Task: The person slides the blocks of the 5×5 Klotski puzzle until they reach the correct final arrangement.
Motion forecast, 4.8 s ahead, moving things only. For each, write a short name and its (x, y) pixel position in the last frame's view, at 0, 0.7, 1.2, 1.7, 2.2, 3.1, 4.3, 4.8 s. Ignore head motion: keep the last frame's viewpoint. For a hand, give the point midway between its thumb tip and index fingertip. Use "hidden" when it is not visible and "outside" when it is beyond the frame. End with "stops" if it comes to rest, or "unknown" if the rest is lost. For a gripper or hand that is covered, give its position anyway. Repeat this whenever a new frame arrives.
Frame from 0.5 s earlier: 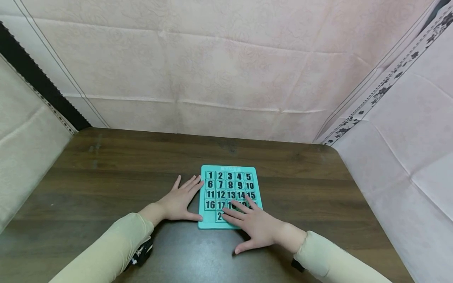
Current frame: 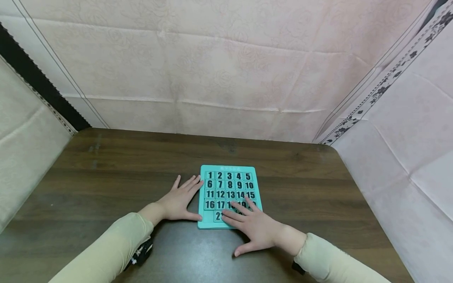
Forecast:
teal number tile 21: (219, 216) (214, 216) (209, 216) stops
teal number tile 22: hidden hidden (231, 217) (228, 216) (221, 217) stops
teal number tile 23: hidden hidden hidden hidden hidden (242, 217) (231, 217) (232, 216)

